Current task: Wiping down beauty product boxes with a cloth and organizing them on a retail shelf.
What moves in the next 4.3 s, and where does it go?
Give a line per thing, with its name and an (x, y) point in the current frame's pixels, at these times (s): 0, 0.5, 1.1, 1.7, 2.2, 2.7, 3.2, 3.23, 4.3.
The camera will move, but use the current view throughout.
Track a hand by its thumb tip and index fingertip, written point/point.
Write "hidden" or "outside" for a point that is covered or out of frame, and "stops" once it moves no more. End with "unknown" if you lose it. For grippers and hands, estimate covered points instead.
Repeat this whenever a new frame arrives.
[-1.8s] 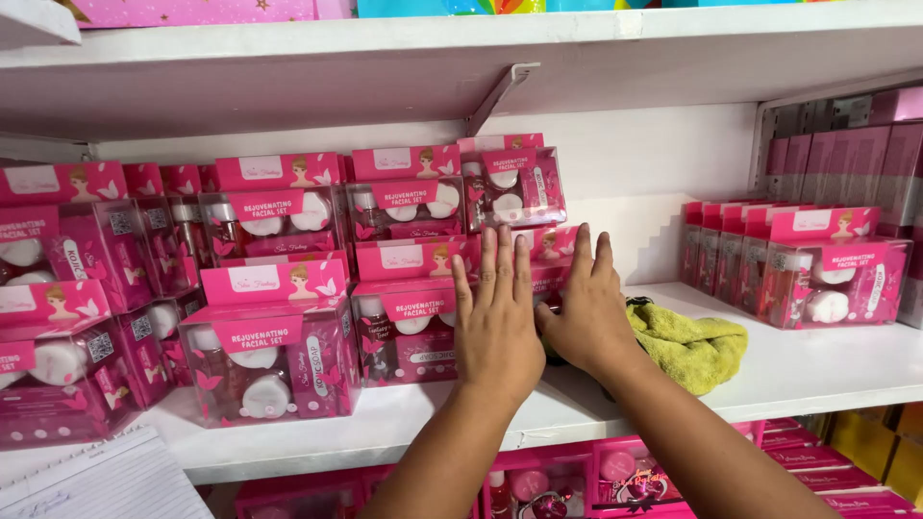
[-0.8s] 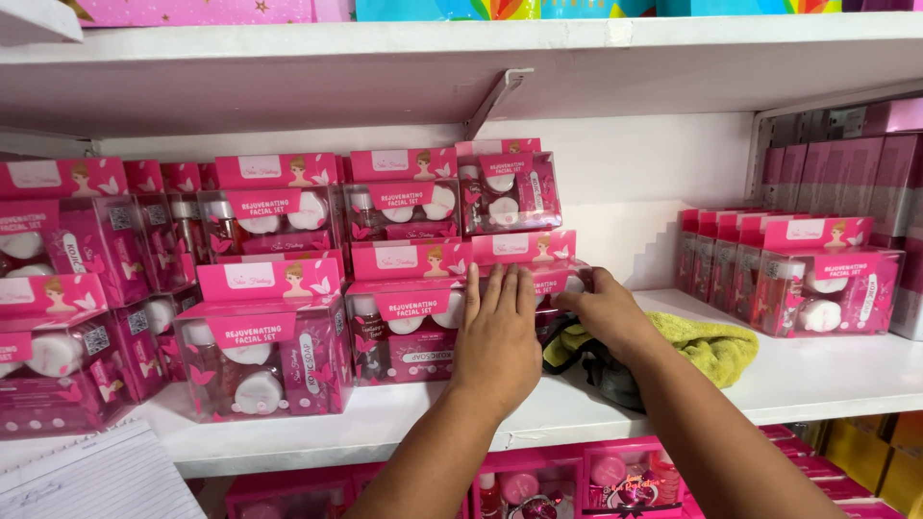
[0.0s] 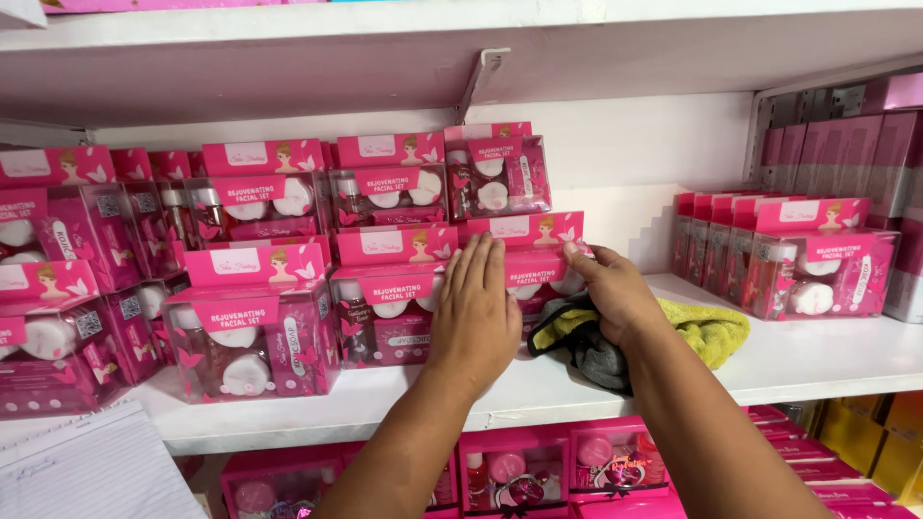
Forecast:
pink facial set box: (531, 274) (562, 240) (565, 235) (533, 253) (545, 257) (523, 250) (522, 258) (533, 257) (558, 224)
yellow and gray cloth: (663, 339) (663, 339) (663, 339) (629, 343) (656, 276) (598, 249) (580, 270) (593, 270) (575, 351)
left hand: (509, 294)/(493, 239) (521, 283)/(481, 220) (556, 244)/(507, 222) (512, 249)/(482, 256) (514, 250)/(499, 271) (509, 250)/(499, 258) (536, 264)/(507, 250) (534, 262)/(505, 250) (471, 240)/(511, 236)
right hand: (569, 242)/(559, 250) (626, 218)/(598, 226) (630, 217)/(602, 218) (577, 348)/(617, 292) (662, 293)/(704, 214) (558, 270)/(566, 228) (550, 246)/(563, 211) (564, 236)/(580, 206) (583, 286)/(572, 263)

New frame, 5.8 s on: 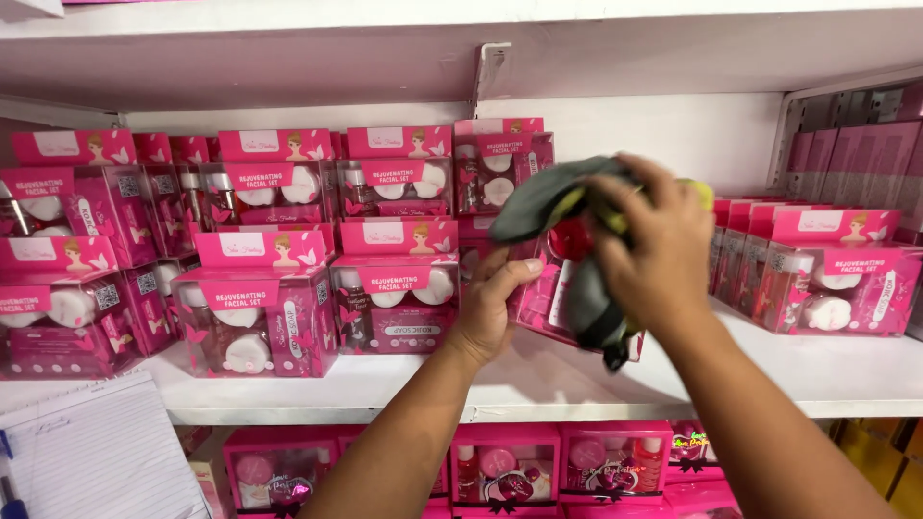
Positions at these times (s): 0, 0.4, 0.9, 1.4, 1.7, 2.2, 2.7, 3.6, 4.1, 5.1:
pink facial set box: (555, 288) (564, 213) (557, 213) (525, 218) (543, 223) (595, 216) (760, 221) (838, 257) (844, 269) (867, 272)
yellow and gray cloth: (591, 245) (554, 278) (548, 277) (667, 339) (630, 342) (654, 335) stops
left hand: (529, 263)/(547, 239) (515, 250)/(521, 229) (495, 244)/(516, 230) (474, 243)/(479, 219) (487, 242)/(496, 222) (610, 229)/(584, 213) (796, 294)/(730, 202) (832, 258)/(772, 230) (817, 313)/(778, 242) (844, 325)/(793, 250)
right hand: (595, 234)/(591, 183) (557, 286)/(557, 235) (537, 300)/(541, 246) (618, 285)/(641, 256) (601, 308)/(605, 276) (662, 247)/(643, 233) (764, 252)/(764, 212) outside (879, 283)/outside (857, 296)/outside

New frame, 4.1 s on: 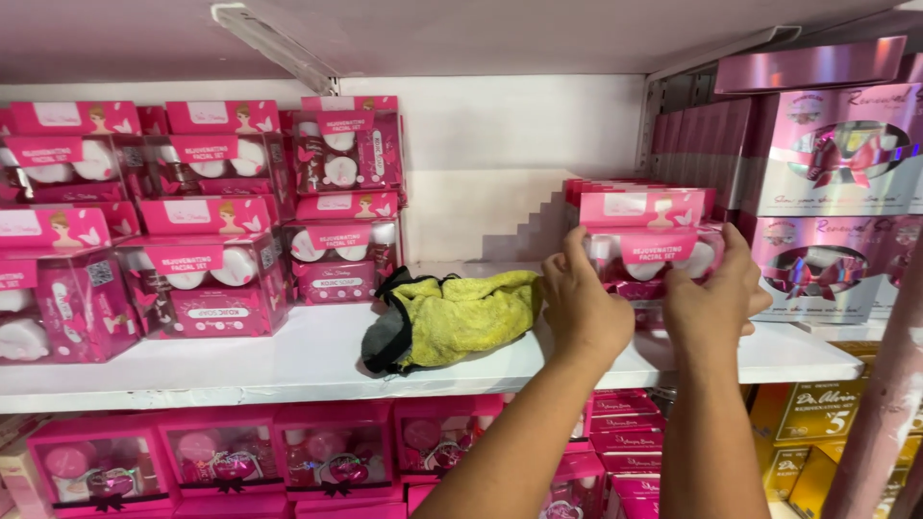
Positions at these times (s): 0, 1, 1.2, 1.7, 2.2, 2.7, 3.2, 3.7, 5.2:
pink facial set box: (649, 257) (669, 260) (673, 260) (672, 262) (665, 270) stops
pink facial set box: (342, 249) (342, 249) (342, 249) (342, 249) (342, 249) (342, 249) (342, 249) (342, 249) (321, 239)
left hand: (611, 299)/(578, 229) (632, 311)/(598, 238) (634, 317)/(607, 242) (630, 314)/(600, 254) (606, 297)/(566, 239) (424, 252)/(383, 170) (250, 230)/(185, 163) (291, 210)/(271, 146) (320, 288)/(297, 218)
right hand: (676, 270)/(730, 230) (660, 283)/(729, 239) (658, 285)/(730, 241) (655, 285)/(746, 255) (646, 277)/(747, 238) (455, 258)/(511, 182) (277, 230)/(305, 149) (331, 215)/(328, 134) (347, 250)/(367, 224)

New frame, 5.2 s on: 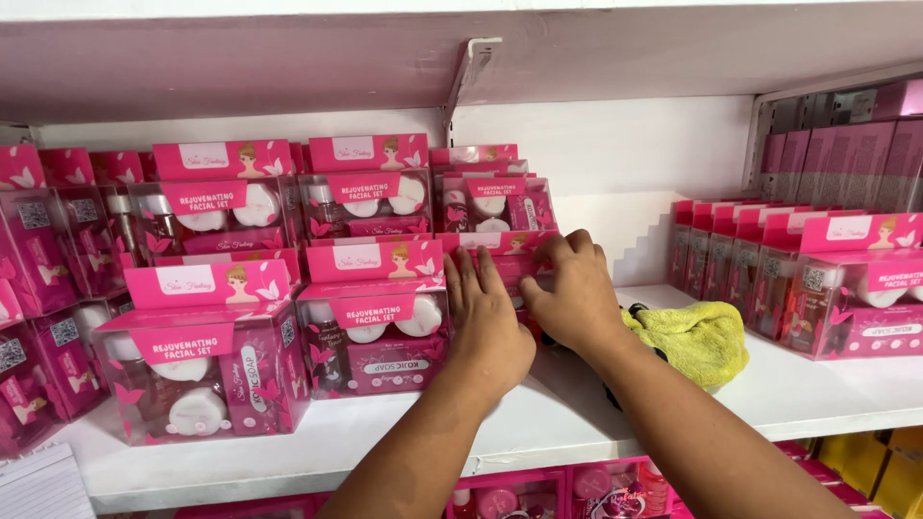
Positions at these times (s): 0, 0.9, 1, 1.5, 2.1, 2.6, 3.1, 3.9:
yellow and gray cloth: (688, 343) (688, 343) (688, 343) (688, 343) (688, 343) (688, 343) (688, 343) (664, 335)
pink facial set box: (498, 209) (515, 228) (516, 230) (516, 240) (538, 216) (537, 208) (534, 208) (551, 233)
pink facial set box: (505, 271) (553, 294) (556, 296) (563, 313) (573, 339) (577, 355) (582, 381) (582, 381)
pink facial set box: (375, 320) (375, 320) (375, 320) (378, 326) (379, 326) (378, 348) stops
left hand: (511, 327)/(475, 250) (531, 306)/(528, 230) (544, 310)/(529, 233) (551, 291)/(530, 296) (563, 338)/(539, 334) (577, 297)/(577, 271) (542, 244)/(451, 189) (526, 239)/(494, 238)
right hand: (529, 282)/(545, 251) (553, 239)/(578, 220) (556, 232)/(563, 223) (567, 236)/(554, 242) (587, 213)/(565, 216) (593, 209)/(569, 212) (611, 198)/(576, 197) (642, 343)/(637, 292)

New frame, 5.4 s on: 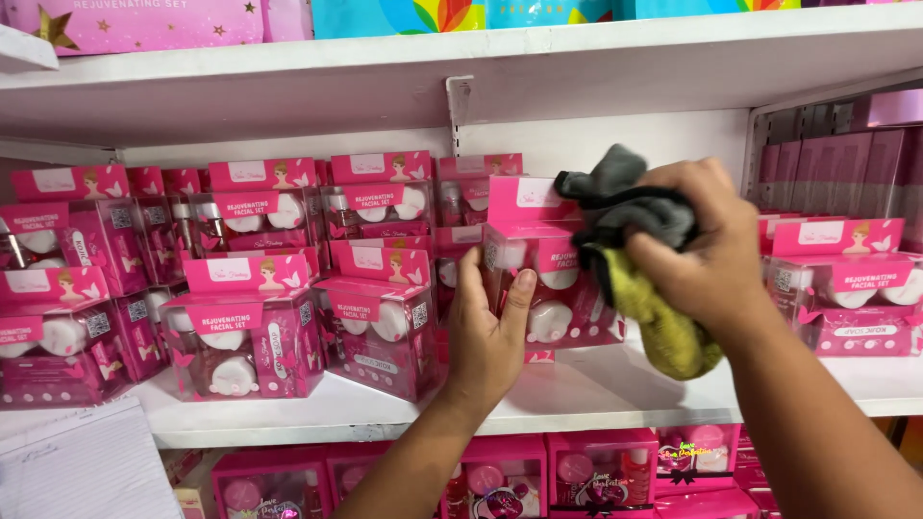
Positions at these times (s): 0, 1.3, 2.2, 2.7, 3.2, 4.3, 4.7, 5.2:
yellow and gray cloth: (649, 267) (623, 251) (615, 347) (635, 330) (734, 289) (607, 379) (618, 352) (626, 351)
pink facial set box: (548, 267) (528, 269) (534, 260) (536, 263) (524, 258) (588, 293) (531, 270) (523, 254)
left hand: (529, 274)/(498, 245) (490, 283)/(491, 269) (518, 286)/(500, 263) (521, 289)/(520, 279) (514, 294)/(492, 271) (524, 298)/(547, 303) (492, 286)/(492, 280) (495, 283)/(474, 262)
right hand: (651, 224)/(655, 187) (646, 222)/(653, 220) (638, 260)/(608, 259) (685, 246)/(637, 243) (845, 214)/(794, 205) (639, 214)/(566, 216) (607, 249)/(572, 261) (628, 245)/(587, 262)

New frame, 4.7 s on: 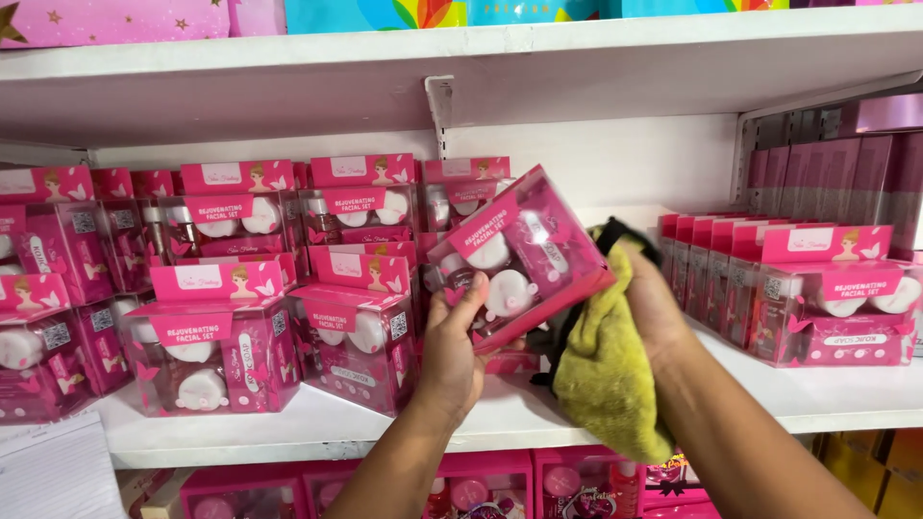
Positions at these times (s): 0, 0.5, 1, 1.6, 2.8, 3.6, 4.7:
yellow and gray cloth: (606, 346) (614, 346) (584, 302) (470, 312) stops
pink facial set box: (516, 262) (508, 245) (457, 232) (468, 227) (654, 148) (620, 179) (674, 182)
left hand: (476, 279)/(476, 273) (477, 275)/(457, 253) (477, 302)/(389, 275) (488, 291)/(398, 260) (638, 185)/(588, 128) (611, 210)/(578, 189) (652, 205)/(625, 195)
right hand: (595, 240)/(558, 253) (616, 236)/(573, 253) (551, 250)/(548, 231) (602, 233)/(580, 237) (666, 177)/(690, 154) (628, 220)/(639, 199) (627, 239)/(645, 213)

